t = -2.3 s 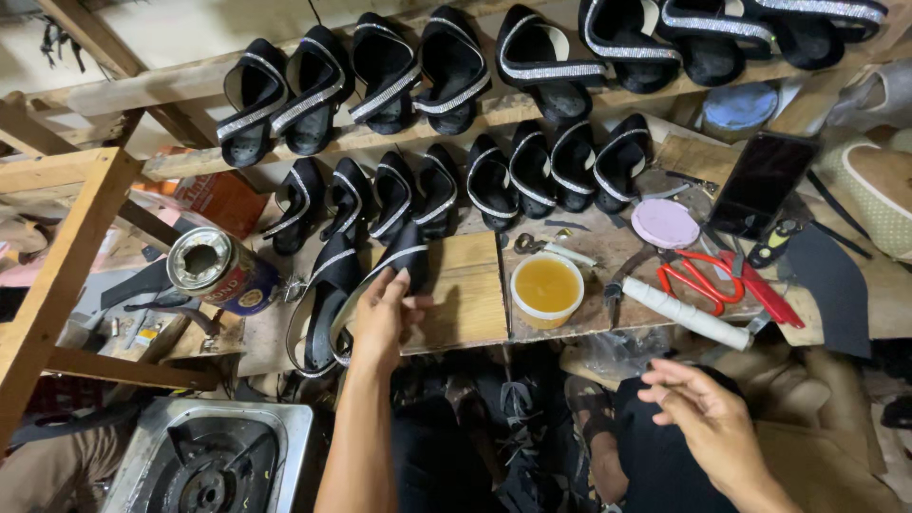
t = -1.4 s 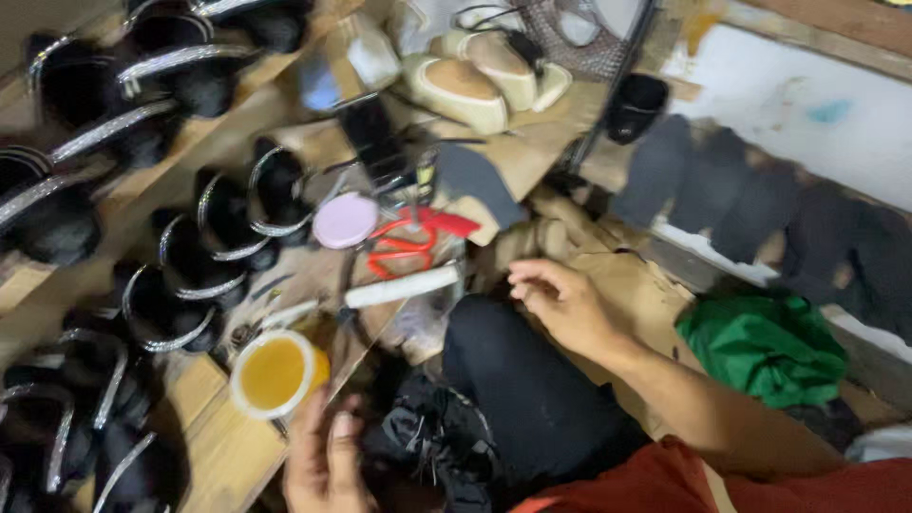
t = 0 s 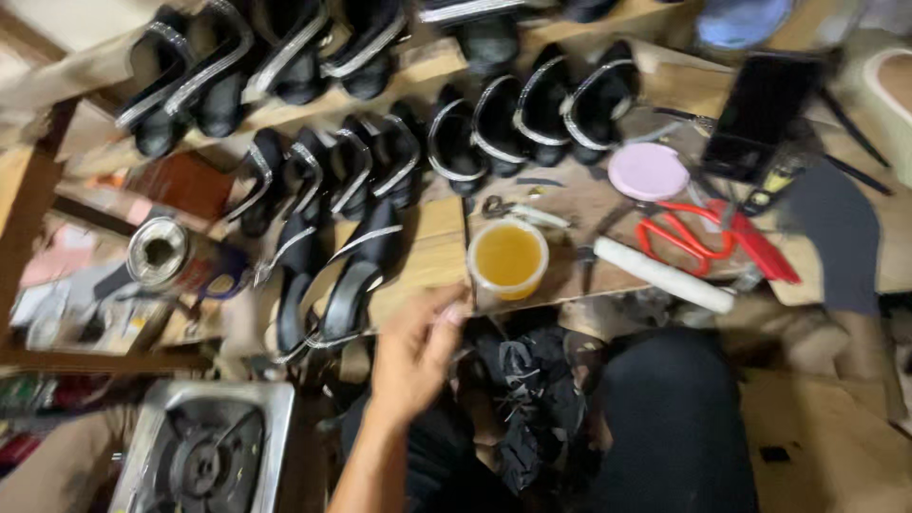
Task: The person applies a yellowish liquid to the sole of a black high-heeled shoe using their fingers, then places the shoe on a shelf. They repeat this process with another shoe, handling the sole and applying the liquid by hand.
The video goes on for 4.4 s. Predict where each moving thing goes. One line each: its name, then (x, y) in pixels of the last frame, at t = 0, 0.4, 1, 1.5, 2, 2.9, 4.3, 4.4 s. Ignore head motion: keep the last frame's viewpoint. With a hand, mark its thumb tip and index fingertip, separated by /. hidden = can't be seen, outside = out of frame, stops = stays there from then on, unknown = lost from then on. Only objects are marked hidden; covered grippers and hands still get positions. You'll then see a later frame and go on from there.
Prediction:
black high-heeled shoe with rhinestone strap: (359, 274) (359, 274) (385, 250) (411, 376) (586, 431) (583, 383) (573, 492) (573, 492)
dark gray flat shoe sole: hidden (832, 316) (712, 349) (690, 401) (667, 441) (617, 459) (618, 466) (617, 466)
left hand: (459, 310)/(463, 288) (300, 243)/(268, 225) (420, 260)/(367, 205) (393, 374)/(417, 311) (553, 409)/(559, 361) (534, 402)/(572, 373) (580, 418)/(579, 392) (580, 417)/(579, 394)

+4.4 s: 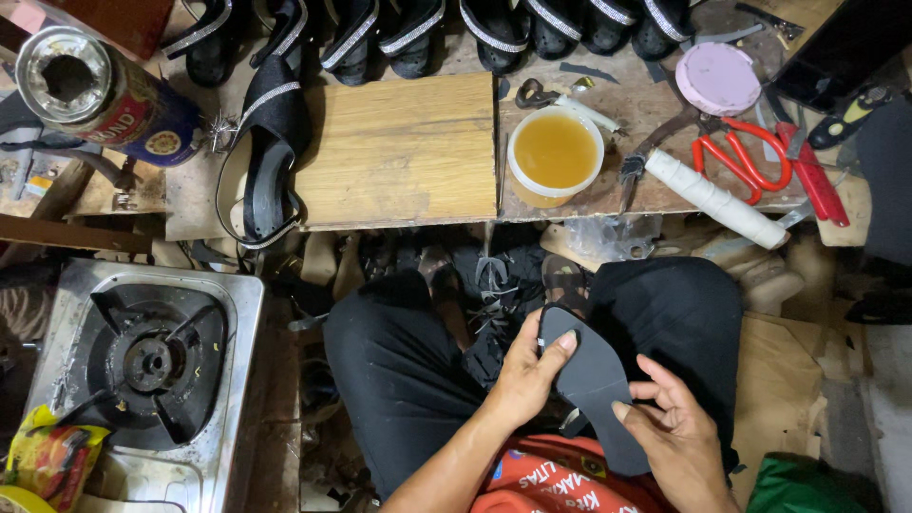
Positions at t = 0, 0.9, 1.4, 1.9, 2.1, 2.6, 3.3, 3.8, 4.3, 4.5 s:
black high-heeled shoe with rhinestone strap: (559, 406) (579, 378) (573, 395) (580, 399) (578, 401) (581, 400) (578, 393) (584, 404) stops
dark gray flat shoe sole: (596, 385) (549, 365) (569, 349) (573, 350) (574, 352) (577, 348) (584, 347) (596, 355) (589, 364) (582, 356)
left hand: (570, 339)/(570, 317) (508, 315)/(516, 296) (527, 288)/(536, 283) (536, 292)/(542, 285) (538, 293)/(545, 287) (539, 289)/(547, 284) (563, 321)/(544, 276) (580, 344)/(545, 281) (569, 363)/(543, 289) (562, 353)/(528, 285)
right hand: (619, 410)/(639, 359) (585, 426)/(617, 359) (597, 391)/(599, 349) (605, 396)/(612, 351) (602, 399)/(607, 354) (604, 397)/(608, 353) (610, 402)/(613, 355) (610, 403)/(614, 353) (602, 405)/(611, 361) (598, 404)/(609, 360)

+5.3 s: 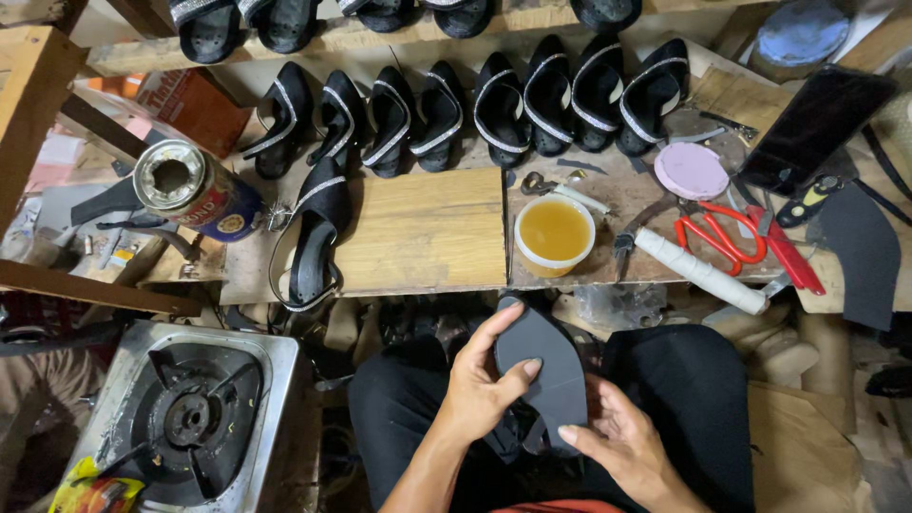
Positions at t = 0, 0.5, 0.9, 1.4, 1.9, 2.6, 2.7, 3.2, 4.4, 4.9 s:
black high-heeled shoe with rhinestone strap: (536, 422) (536, 429) (539, 432) (537, 434) (539, 446) (507, 410) (504, 406) (505, 416) (499, 413) (497, 418)
dark gray flat shoe sole: (547, 373) (551, 390) (549, 389) (545, 387) (541, 403) (550, 403) (543, 397) (554, 395) (677, 240) (677, 240)
left hand: (536, 368)/(522, 310) (541, 378)/(526, 319) (542, 376)/(524, 316) (539, 386)/(509, 318) (535, 420)/(500, 349) (511, 427)/(496, 325) (506, 428)/(495, 321) (495, 407)/(497, 337) (455, 375)/(494, 349) (465, 370)/(499, 360)
right hand: (569, 431)/(572, 380) (567, 413)/(588, 352) (568, 403)/(585, 347) (567, 412)/(580, 360) (569, 439)/(584, 386) (573, 417)/(568, 360) (569, 414)/(562, 359) (586, 394)/(594, 344) (548, 282)/(560, 225) (564, 274)/(578, 248)

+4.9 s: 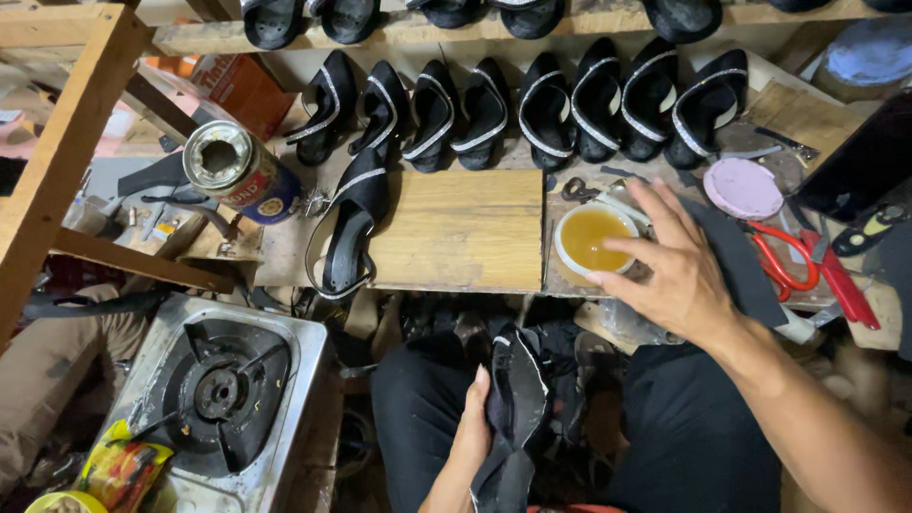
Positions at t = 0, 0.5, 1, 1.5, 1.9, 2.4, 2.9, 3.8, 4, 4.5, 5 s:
black high-heeled shoe with rhinestone strap: (513, 420) (531, 419) (545, 426) (553, 436) (556, 440) (523, 412) (539, 405) (552, 420) (553, 424) (531, 404) (543, 406)
left hand: (485, 370)/(520, 363) (495, 359)/(534, 342) (515, 358)/(551, 342) (536, 370)/(571, 349) (534, 375)/(575, 354) (487, 364)/(538, 355) (499, 379)/(531, 338) (521, 393)/(556, 352) (517, 393)/(559, 357) (488, 365)/(528, 344) (507, 368)/(539, 341)
right hand: (598, 284)/(614, 258) (581, 420)/(558, 382) (571, 460)/(545, 421) (587, 434)/(563, 408) (592, 417)/(570, 396) (587, 289)/(604, 242) (575, 387)/(560, 336) (570, 424)/(545, 394) (576, 398)/(553, 370) (590, 283)/(608, 244) (554, 415)/(535, 375)

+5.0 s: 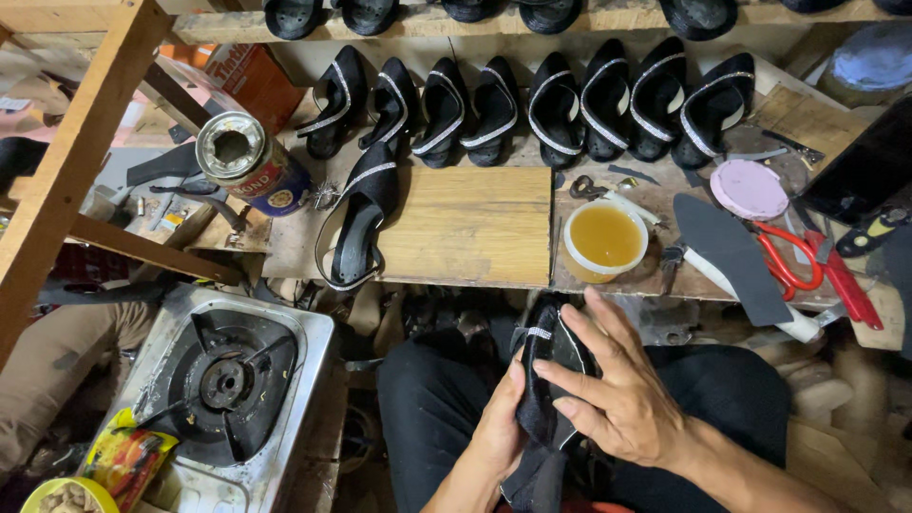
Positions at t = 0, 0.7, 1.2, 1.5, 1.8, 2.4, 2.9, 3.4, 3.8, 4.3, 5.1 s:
black high-heeled shoe with rhinestone strap: (547, 402) (555, 417) (544, 404) (542, 403) (546, 403) (557, 413) (561, 419) stops
left hand: (513, 364)/(544, 338) (525, 374)/(558, 347) (509, 374)/(541, 337) (499, 364)/(545, 338) (506, 368)/(555, 341) (520, 384)/(564, 346) (529, 388)/(568, 348) (532, 383)/(568, 354) (534, 381)/(568, 353) (534, 380)/(569, 354) (535, 394)/(575, 357)
right hand: (561, 409)/(542, 370) (571, 402)/(556, 375) (587, 325)/(590, 297) (592, 277)/(611, 238) (604, 324)/(593, 308) (582, 386)/(564, 352) (591, 373)/(576, 342) (588, 386)/(572, 359) (585, 393)/(571, 362) (579, 398)/(568, 361) (593, 380)/(583, 349)

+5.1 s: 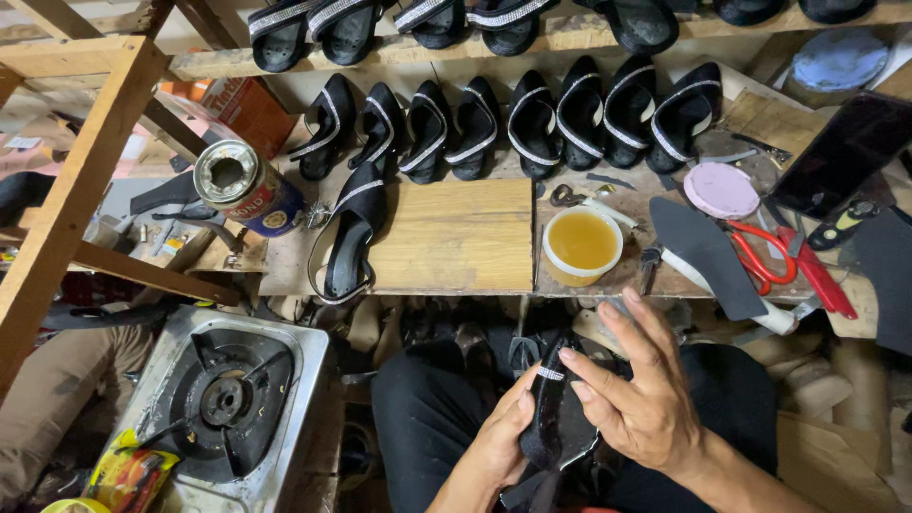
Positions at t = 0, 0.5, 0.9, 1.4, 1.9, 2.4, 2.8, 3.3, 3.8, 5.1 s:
black high-heeled shoe with rhinestone strap: (556, 425) (558, 425) (505, 371) (549, 426) (517, 397) (531, 390) (538, 384) (540, 386) (527, 388) (538, 387)
left hand: (524, 397)/(565, 360) (522, 393)/(565, 355) (441, 350)/(504, 316) (475, 374)/(569, 399) (481, 372)/(531, 376) (494, 357)/(544, 358) (505, 347)/(555, 344) (511, 343)/(548, 342) (493, 345)/(538, 355) (510, 337)/(540, 348)
right hand: (579, 380)/(567, 349) (588, 367)/(574, 340) (584, 435)/(571, 372) (616, 356)/(591, 301) (577, 272)/(592, 242) (549, 455)/(525, 406) (555, 464)/(528, 433) (551, 470)/(528, 437) (569, 286)/(587, 238) (552, 460)/(530, 429)

